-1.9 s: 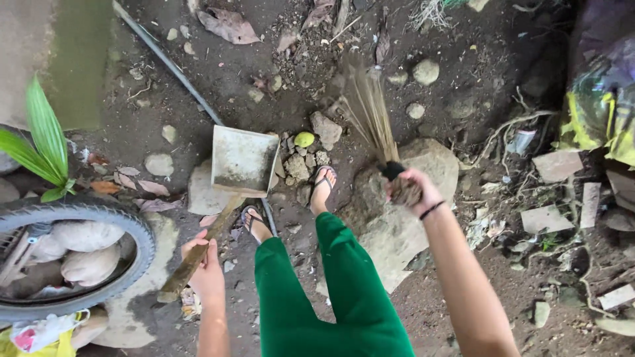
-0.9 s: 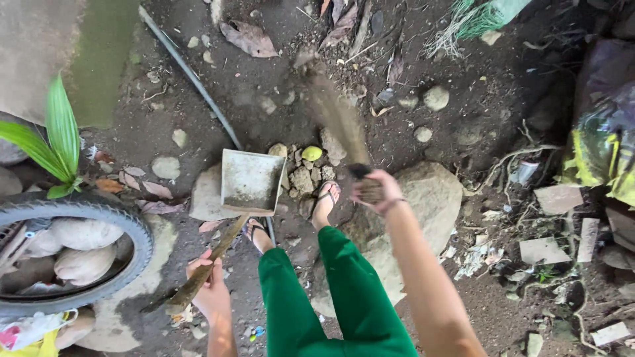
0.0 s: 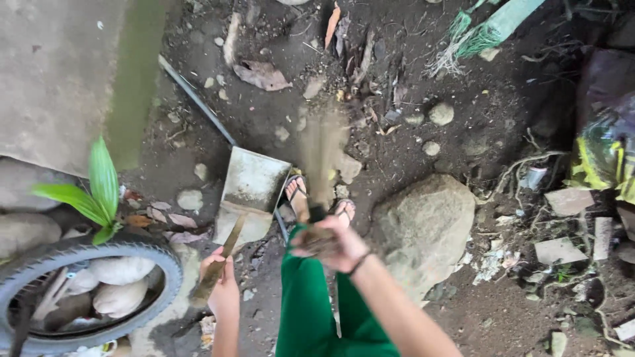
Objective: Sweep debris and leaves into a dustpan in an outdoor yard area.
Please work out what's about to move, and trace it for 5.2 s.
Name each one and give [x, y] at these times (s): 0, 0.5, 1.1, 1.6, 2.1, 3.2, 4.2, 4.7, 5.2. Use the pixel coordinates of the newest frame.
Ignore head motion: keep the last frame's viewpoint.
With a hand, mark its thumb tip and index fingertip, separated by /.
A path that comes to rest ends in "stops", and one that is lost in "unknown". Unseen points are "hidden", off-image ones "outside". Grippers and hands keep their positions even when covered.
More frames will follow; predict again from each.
stick broom with black binding: [319, 183] [324, 136] [412, 207] [359, 184] [452, 164] [365, 185] [439, 166] [383, 95] [437, 114]
metal dustpan with wooden handle: [253, 184] [259, 162] [325, 130] [352, 132] [353, 143] [343, 140] [337, 137] [323, 139] [319, 146]
large brown dry leaf: [262, 75] [296, 80] [377, 97] [385, 82] hidden [445, 77] [329, 141] [320, 141] [317, 151]
long orange dry leaf: [332, 25] [332, 25] [332, 25] [332, 25] [332, 25] [332, 25] [332, 25] [325, 41] [308, 122]
narrow gray-brown dry leaf: hidden hidden hidden hidden [329, 77] [329, 77] [329, 77] [329, 77] [302, 123]
left hand: [230, 259]/[222, 260] [226, 230]/[219, 228] [308, 180]/[309, 171] [337, 179]/[332, 172] [331, 183]/[330, 176] [327, 184]/[324, 179] [321, 186]/[317, 185] [328, 204]/[324, 200] [329, 211]/[327, 199]
right hand: [321, 222]/[302, 222] [350, 172]/[340, 174] [449, 273]/[431, 269] [356, 234]/[353, 234] [464, 221]/[456, 207] [366, 239]/[374, 233] [478, 213]/[473, 192] [394, 148]/[394, 118] [473, 157]/[465, 129]

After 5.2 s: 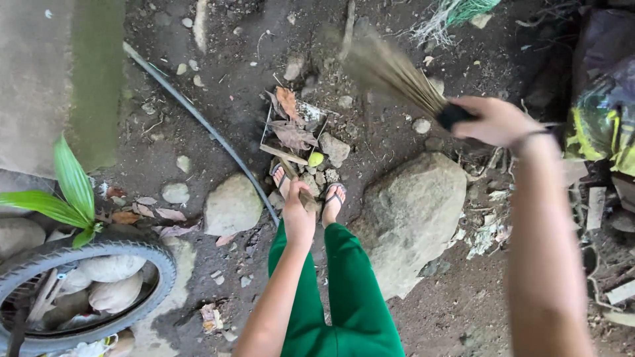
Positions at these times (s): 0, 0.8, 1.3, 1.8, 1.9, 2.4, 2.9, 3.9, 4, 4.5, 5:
stick broom with black binding: [417, 89] [399, 89] [368, 163] [341, 165] [346, 173] [355, 163] [385, 157] [332, 287] [313, 306] outside outside
metal dustpan with wooden handle: [294, 131] [299, 134] [291, 131] [302, 135] [301, 136] [300, 147] [297, 154] [204, 338] outside outside outside
large brown dry leaf: [293, 136] [300, 141] [288, 143] [296, 143] [297, 147] [299, 156] [296, 162] [208, 334] outside outside outside
long orange dry leaf: [288, 103] [301, 108] hidden hidden hidden hidden hidden hidden hidden hidden hidden
narrow gray-brown dry leaf: [277, 106] [285, 118] hidden hidden hidden hidden hidden hidden hidden hidden hidden
left hand: [309, 199]/[306, 187] [309, 195]/[306, 184] [301, 194]/[301, 182] [311, 190]/[309, 179] [307, 193]/[309, 180] [304, 192]/[303, 186] [297, 199]/[294, 193] outside outside outside outside
right hand: [456, 135]/[448, 104] [423, 150]/[424, 115] [420, 213]/[400, 178] [362, 220]/[364, 191] [375, 228]/[373, 197] [371, 221]/[377, 198] [388, 211]/[395, 191] [365, 343]/[364, 316] outside/[349, 328] outside outside

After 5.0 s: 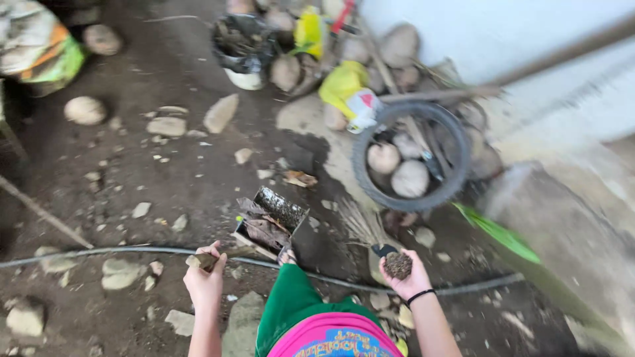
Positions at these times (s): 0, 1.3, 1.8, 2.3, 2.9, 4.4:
stick broom with black binding: [374, 238] [226, 49] [230, 45] [230, 20] [235, 12] [182, 50]
metal dustpan with wooden handle: [270, 223] [94, 45] outside outside outside outside
large brown dry leaf: [264, 233] [92, 53] outside outside outside hidden
left hand: [223, 256]/[216, 257] [60, 75]/[53, 73] outside outside outside outside
right hand: [404, 251]/[395, 254] [249, 48]/[242, 55] [243, 46]/[237, 49] [238, 26]/[231, 29] [234, 19]/[230, 19] [159, 54]/[167, 53]

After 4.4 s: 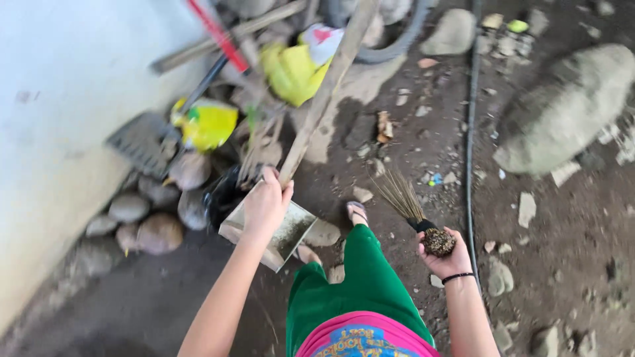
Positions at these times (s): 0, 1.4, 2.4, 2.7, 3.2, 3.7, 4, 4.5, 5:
stick broom with black binding: [413, 213] [581, 136] [555, 33] [493, 81] [520, 50] [523, 32] [537, 27] outside outside
metal dustpan with wooden handle: [270, 226] [493, 82] [479, 40] [472, 44] [480, 33] [476, 33] [478, 30] [477, 28] [472, 33]
small pinkish oval leaf: [428, 62] [428, 62] [428, 62] [428, 62] [428, 62] [428, 62] [441, 51] [478, 7] [495, 19]
dark purplish dry leaf: hidden [419, 27] [419, 27] [419, 27] [419, 27] [419, 27] [419, 27] [419, 27] [436, 70]
left hand: [290, 182]/[273, 176] [471, 81]/[467, 80] [477, 67]/[478, 62] [480, 75]/[480, 69] [501, 61]/[499, 53] [501, 58]/[499, 50] [494, 59]/[494, 54] [486, 50]/[486, 44] [485, 56]/[482, 51]
right hand: [447, 228]/[426, 228] [608, 158]/[580, 156] [540, 56]/[545, 56] [508, 103]/[505, 97] [533, 72]/[533, 72] [553, 52]/[544, 49] [572, 31]/[557, 31] outside outside

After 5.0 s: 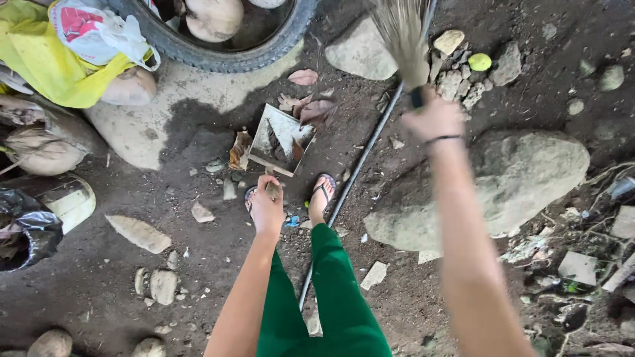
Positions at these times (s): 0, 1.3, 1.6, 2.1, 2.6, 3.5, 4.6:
stick broom with black binding: [409, 55] [351, 199] [340, 138] [354, 167] [350, 214] [360, 220] [253, 197]
metal dustpan with wooden handle: [281, 142] [269, 170] [270, 171] [264, 172] [267, 178] [279, 199] [187, 270]
dark purplish dry leaf: [316, 110] hidden [295, 141] [281, 161] [286, 169] [285, 182] [232, 231]
left hand: [281, 189]/[275, 183] [265, 207]/[260, 205] [261, 210]/[256, 209] [265, 208]/[259, 202] [259, 216]/[254, 214] [269, 239]/[268, 235] [179, 319]/[170, 322]
right hand: [411, 122]/[421, 98] [378, 241]/[381, 218] [352, 191]/[357, 172] [381, 210]/[380, 186] [382, 262]/[383, 236] [357, 264]/[370, 251] [264, 246]/[276, 221]

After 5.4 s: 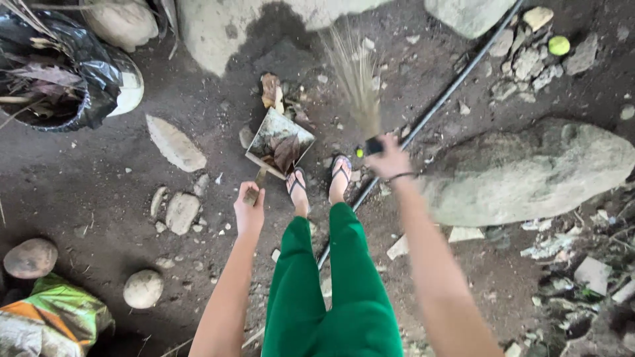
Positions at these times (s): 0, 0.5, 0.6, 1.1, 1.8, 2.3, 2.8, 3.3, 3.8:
stick broom with black binding: [363, 104] [348, 186] [361, 175] [307, 113] [276, 116] [304, 196] [305, 213] [284, 180] [181, 201]
metal dustpan with wooden handle: [280, 144] [265, 149] [265, 148] [257, 167] [251, 171] [243, 176] [195, 226] [121, 311] outside
dark purplish dry leaf: [284, 152] [269, 161] [270, 161] [264, 177] [258, 179] [239, 203] [211, 238] [146, 313] outside
crumpled orange and cream scrap: [272, 93] [266, 109] [268, 106] [253, 126] [250, 129] [248, 154] [210, 152] [165, 185] [60, 193]
left hand: [262, 190]/[255, 190] [253, 194]/[247, 192] [250, 198]/[243, 197] [242, 211]/[235, 212] [250, 203]/[243, 203] [231, 229]/[222, 231] [198, 295]/[188, 301] outside outside
right hand: [367, 160]/[381, 138] [391, 234]/[386, 205] [401, 228]/[398, 197] [322, 164]/[330, 140] [307, 169]/[307, 143] [347, 248]/[342, 219] [385, 266]/[377, 229] [358, 197]/[335, 191] [231, 209]/[220, 213]

